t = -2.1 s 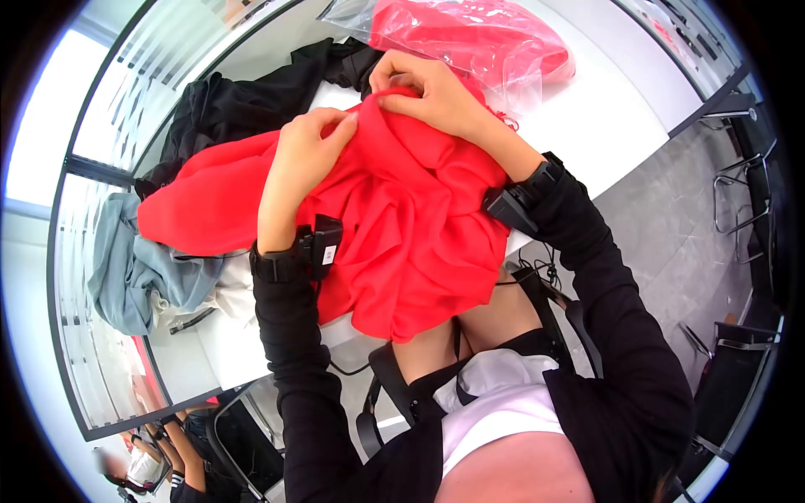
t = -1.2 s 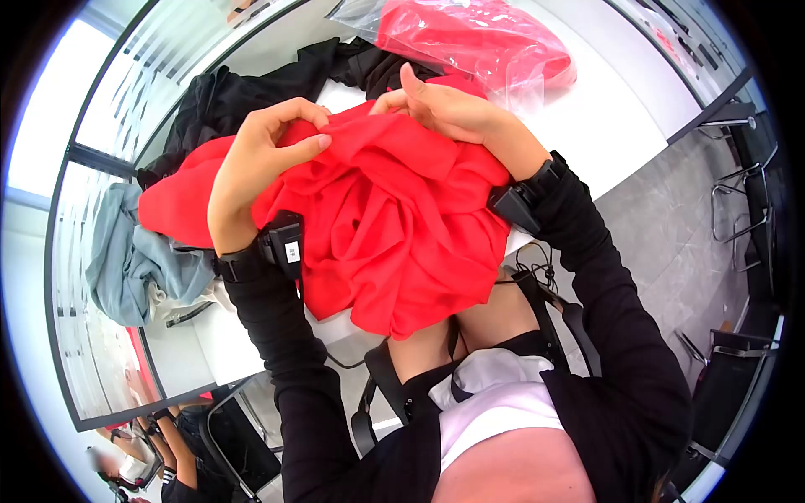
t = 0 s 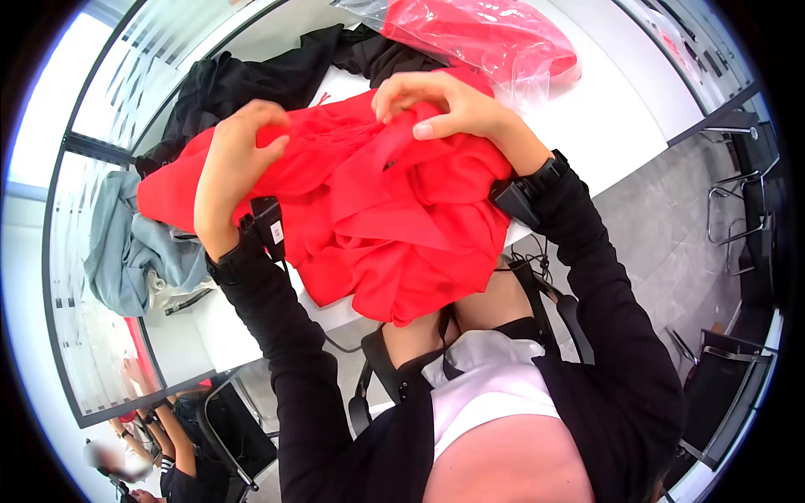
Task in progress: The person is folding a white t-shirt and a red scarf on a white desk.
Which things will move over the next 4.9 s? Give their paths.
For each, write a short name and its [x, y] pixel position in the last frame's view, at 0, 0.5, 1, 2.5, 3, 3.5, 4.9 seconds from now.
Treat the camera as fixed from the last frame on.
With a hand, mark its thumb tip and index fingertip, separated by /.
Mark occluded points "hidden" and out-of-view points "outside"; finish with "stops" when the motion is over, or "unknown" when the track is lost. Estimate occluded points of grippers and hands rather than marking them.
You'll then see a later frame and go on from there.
red fringed scarf: [375, 195] [392, 193] [397, 195] [368, 189] [374, 200] [381, 205] [377, 199]
left hand: [273, 138]/[285, 120] [415, 160]/[399, 77] [381, 163]/[393, 94] [300, 144]/[320, 84] [339, 157]/[366, 95] [348, 156]/[371, 91] [352, 117]/[360, 92]
right hand: [409, 128]/[389, 119] [415, 101]/[400, 96] [406, 100]/[393, 99] [395, 123]/[384, 110] [395, 148]/[377, 122] [390, 162]/[371, 128] [395, 115]/[388, 91]

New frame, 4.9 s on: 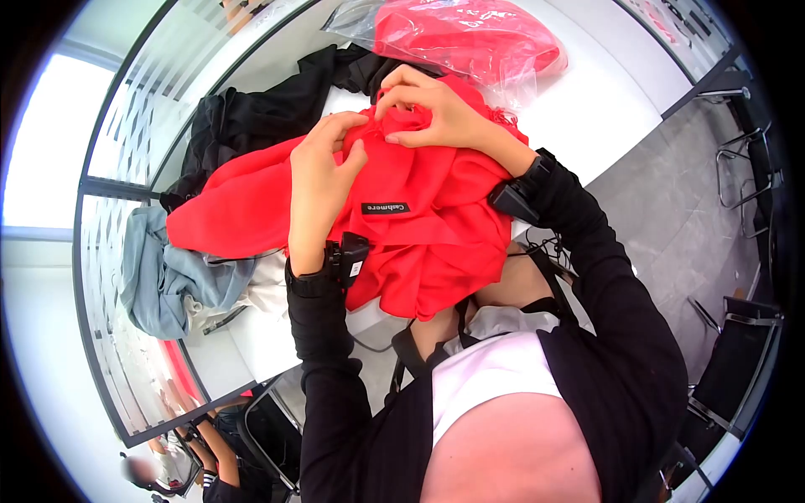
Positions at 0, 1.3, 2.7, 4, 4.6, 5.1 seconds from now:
red fringed scarf: [390, 211] [393, 214] [374, 251] [412, 233] [421, 225] [377, 205]
left hand: [358, 142]/[362, 118] [381, 150]/[373, 134] [363, 180]/[353, 174] [347, 240]/[341, 224] [410, 328]/[413, 313] unknown
right hand: [396, 134]/[387, 114] [397, 137]/[397, 129] [384, 169]/[374, 151] outside outside unknown

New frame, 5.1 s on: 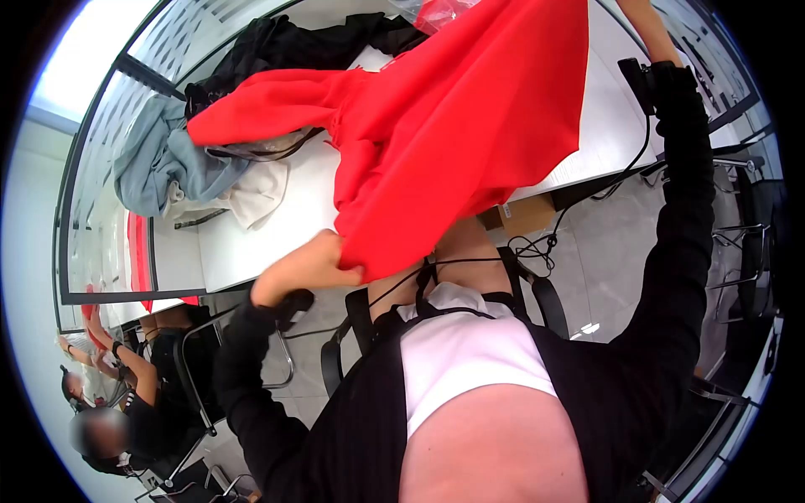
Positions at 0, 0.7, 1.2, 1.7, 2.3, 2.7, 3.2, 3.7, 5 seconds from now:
red fringed scarf: [378, 102] [329, 51] [372, 143] [372, 155] [376, 135] [374, 146] [376, 136] [379, 140] [223, 20]

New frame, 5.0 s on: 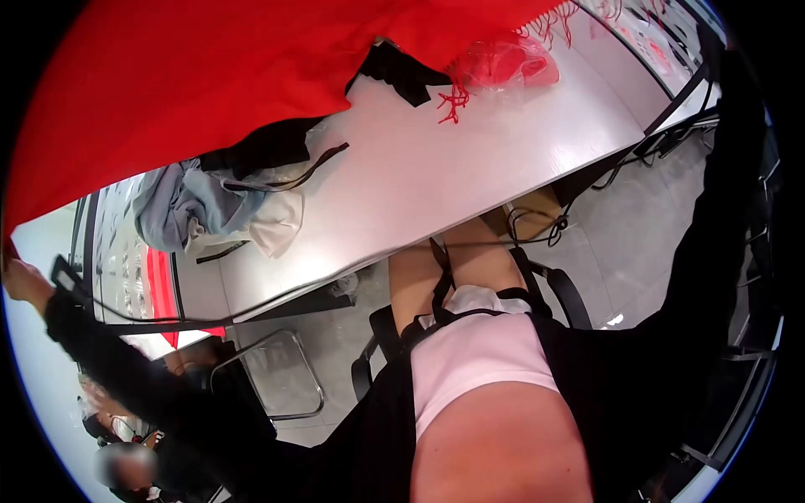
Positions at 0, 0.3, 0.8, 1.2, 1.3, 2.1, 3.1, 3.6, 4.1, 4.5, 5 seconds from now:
red fringed scarf: [239, 63] [376, 111] [398, 149] [408, 138] [403, 128] [393, 108] [357, 111] [375, 121] [379, 132] [384, 150] [389, 189]
left hand: [21, 248]/[21, 245] [126, 281]/[126, 278] [171, 293]/[167, 291] [366, 131]/[378, 118] [378, 127]/[383, 111] [399, 115]/[394, 105] [413, 124]/[406, 123] [398, 125]/[394, 113] [410, 175]/[398, 157] [400, 216]/[396, 202] [298, 287]/[300, 298]

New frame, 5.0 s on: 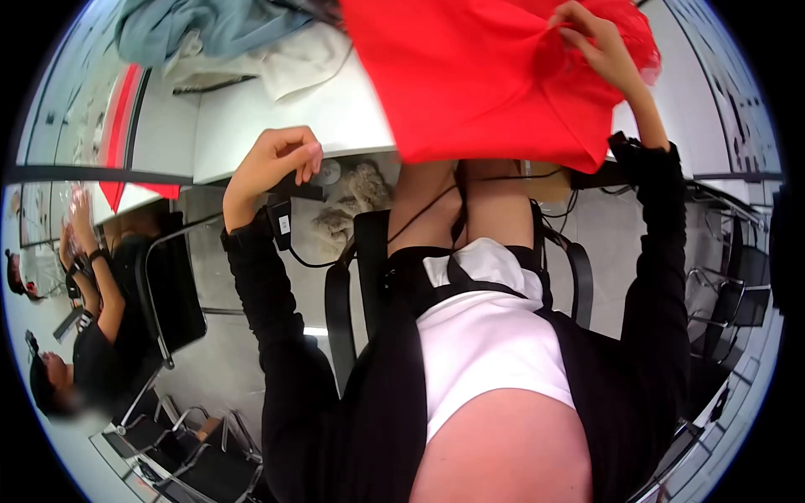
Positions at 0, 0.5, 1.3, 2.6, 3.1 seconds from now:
red fringed scarf: [491, 75] [468, 49] [497, 9] [471, 13] [472, 20]
cream faux-fur scarf: [352, 204] [352, 204] [339, 217] [273, 217] [157, 186]
left hand: [318, 146]/[313, 163] [271, 212]/[281, 217] [315, 233]/[321, 230] [271, 238]/[268, 226] [146, 202]/[133, 173]
right hand: [578, 34]/[572, 27] [498, 26]/[489, 20] [535, 56]/[531, 52] [521, 57]/[518, 50] [513, 67]/[515, 64]

